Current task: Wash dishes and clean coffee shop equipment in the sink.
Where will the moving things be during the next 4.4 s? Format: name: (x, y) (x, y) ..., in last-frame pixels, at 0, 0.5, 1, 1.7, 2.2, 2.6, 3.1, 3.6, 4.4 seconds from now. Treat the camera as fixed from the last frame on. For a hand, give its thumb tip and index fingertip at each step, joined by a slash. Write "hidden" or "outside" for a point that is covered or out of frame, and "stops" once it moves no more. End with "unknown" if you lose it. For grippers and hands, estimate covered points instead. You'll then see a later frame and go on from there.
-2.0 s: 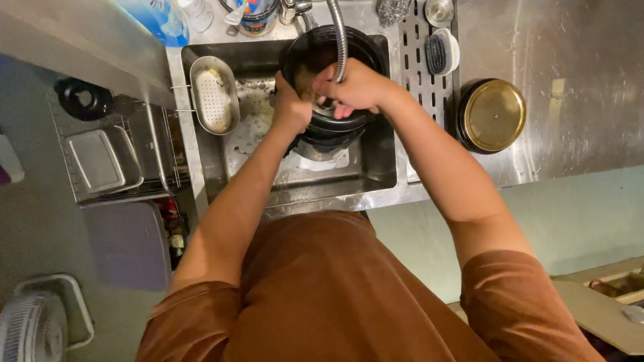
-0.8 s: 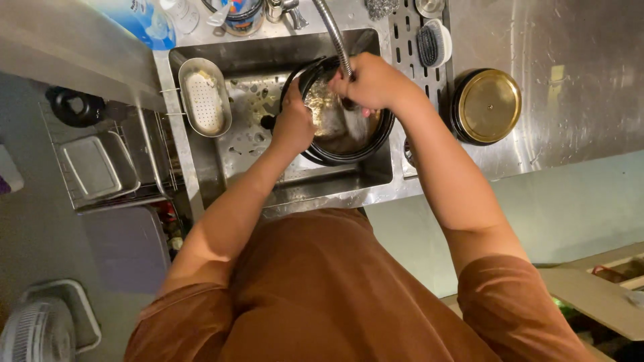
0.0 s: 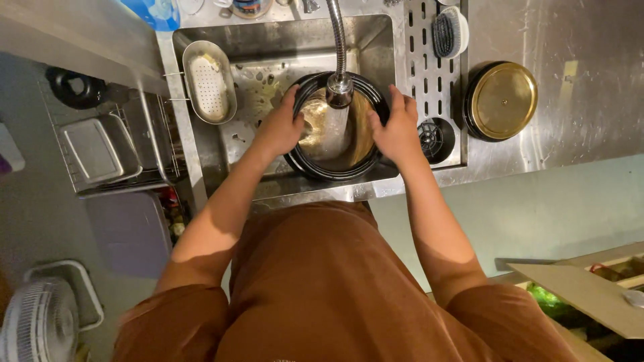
stainless steel drink dispenser with black handle and spigot: (337, 126) (340, 130) (345, 132) (310, 131) stops
flexible chrome faucet with spray head: (339, 42) (339, 42) (339, 42) (339, 42) (339, 42) (339, 42) (339, 42) (339, 42) (258, 38)
left hand: (301, 115)/(294, 83) (284, 128)/(273, 122) (261, 135)/(258, 129) (280, 153)/(278, 147) (324, 176)/(323, 159) (305, 156)/(300, 154) (257, 172)/(253, 172) (201, 218)/(198, 212) (196, 198)/(206, 197)
right hand: (369, 117)/(391, 86) (390, 112)/(396, 94) (392, 112)/(399, 94) (355, 119)/(355, 105) (323, 143)/(323, 130) (318, 126)/(319, 113) (294, 61)/(292, 48) outside/(234, 4) (268, 75)/(306, 70)

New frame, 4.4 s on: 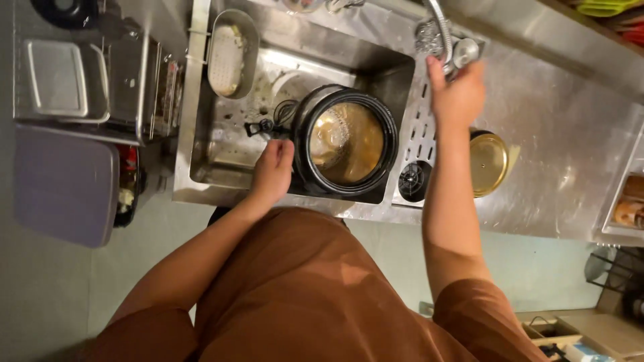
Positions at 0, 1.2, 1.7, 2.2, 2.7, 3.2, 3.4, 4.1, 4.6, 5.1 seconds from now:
stainless steel drink dispenser with black handle and spigot: (343, 140) (373, 137) (385, 133) (383, 142) (336, 137) (359, 171) (396, 182) (380, 188) (398, 203) (384, 186)
flexible chrome faucet with spray head: (443, 28) (518, 59) (518, 59) (518, 59) (518, 59) (518, 59) (518, 59) (518, 59) (537, 36) (553, 45)
left hand: (289, 142)/(286, 146) (287, 166)/(270, 124) (351, 205)/(324, 186) (403, 207)/(393, 190) (421, 214)/(432, 201) (406, 196)/(399, 178) (410, 183)/(401, 162) (425, 35)/outside (475, 82)/(479, 79) (466, 84)/(463, 83)
right hand: (432, 60)/(464, 70) (464, 165)/(442, 161) (522, 199)/(511, 184) (488, 183)/(478, 177) (445, 179)/(437, 179) (494, 218)/(481, 208) (541, 245)/(525, 231) (518, 278)/(516, 265) (518, 286)/(517, 274) (498, 278)/(502, 269)

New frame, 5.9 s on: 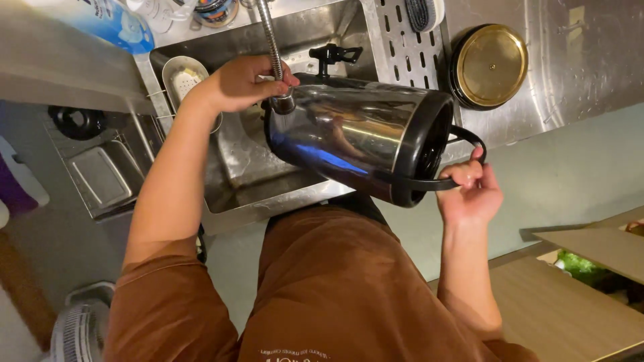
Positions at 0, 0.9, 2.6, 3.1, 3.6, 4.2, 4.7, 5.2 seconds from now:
stainless steel drink dispenser with black handle and spigot: (360, 137) (327, 115) (322, 127) (322, 164) (329, 129) (307, 92) (307, 90) (291, 76)
flexible chrome faucet with spray head: (272, 45) (294, 47) hidden hidden hidden (202, 12) (179, 4) (179, 4)
left hand: (284, 89)/(293, 81) (317, 85)/(315, 71) unknown
right hand: (484, 164)/(480, 153) (368, 111)/(349, 106) (335, 123)/(319, 140) (326, 132)/(313, 142) (338, 118)/(320, 139) (319, 90)/(309, 91) (335, 59)/(319, 56) (346, 24)/(315, 14)

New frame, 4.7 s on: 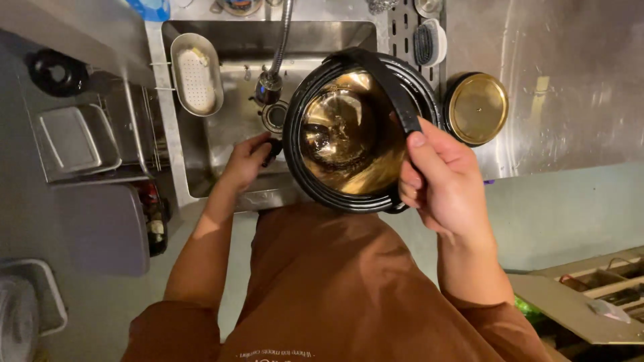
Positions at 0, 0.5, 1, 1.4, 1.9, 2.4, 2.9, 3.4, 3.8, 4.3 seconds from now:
stainless steel drink dispenser with black handle and spigot: (357, 133) (357, 131) (280, 154) (264, 153) (321, 131) (396, 127) (389, 122) (350, 114) (352, 126) (355, 141)
flexible chrome faucet with spray head: (283, 38) (283, 38) (283, 38) (283, 38) (283, 38) (283, 38) (283, 38) outside outside outside
left hand: (269, 146)/(271, 137) (284, 178)/(263, 149) (248, 177)/(239, 161) (293, 149)/(287, 151) (283, 145)/(272, 116) (291, 84)/(292, 46) outside (258, 64)/(252, 17) (280, 39)/(268, 13) outside
right hand: (416, 136)/(396, 125) (461, 136)/(421, 106) (405, 98)/(386, 103) (386, 105)/(377, 119) (470, 111)/(449, 112) (545, 166)/(524, 154) (535, 178)/(518, 166) (483, 169)/(468, 157) (489, 182)/(474, 174) (493, 197)/(480, 189)

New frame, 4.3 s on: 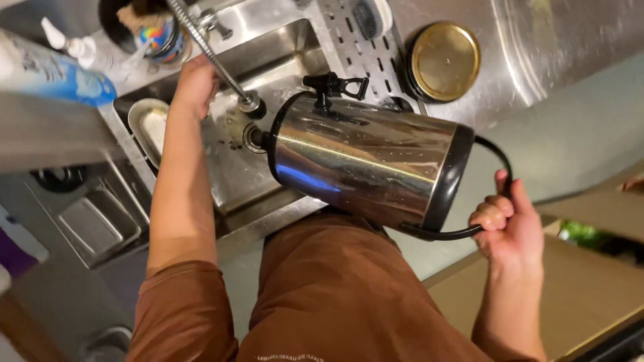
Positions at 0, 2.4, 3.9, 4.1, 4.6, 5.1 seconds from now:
stainless steel drink dispenser with black handle and spigot: (368, 163) (606, 228) outside outside outside outside
left hand: (213, 61)/(220, 50) outside outside outside outside outside
right hand: (518, 181)/(501, 178) (606, 212)/(592, 214) outside outside outside outside

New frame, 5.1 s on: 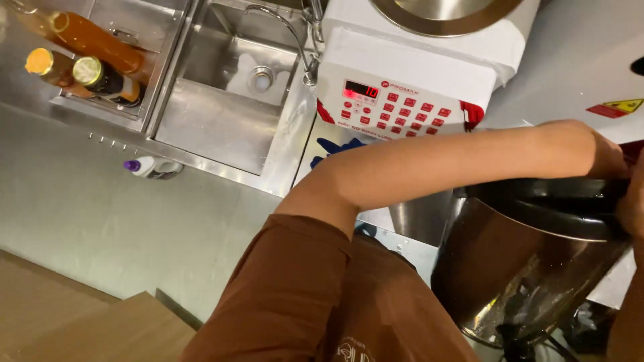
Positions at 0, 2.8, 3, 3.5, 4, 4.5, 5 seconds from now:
stainless steel drink dispenser with black handle and spigot: (538, 256) hidden (270, 123) (112, 28) outside outside outside
left hand: (608, 173)/(610, 173) (175, 208)/(191, 205) (141, 156)/(168, 122) (130, 61)/(130, 51) outside/(112, 5) (157, 25)/(163, 18) (113, 15)/(114, 13)

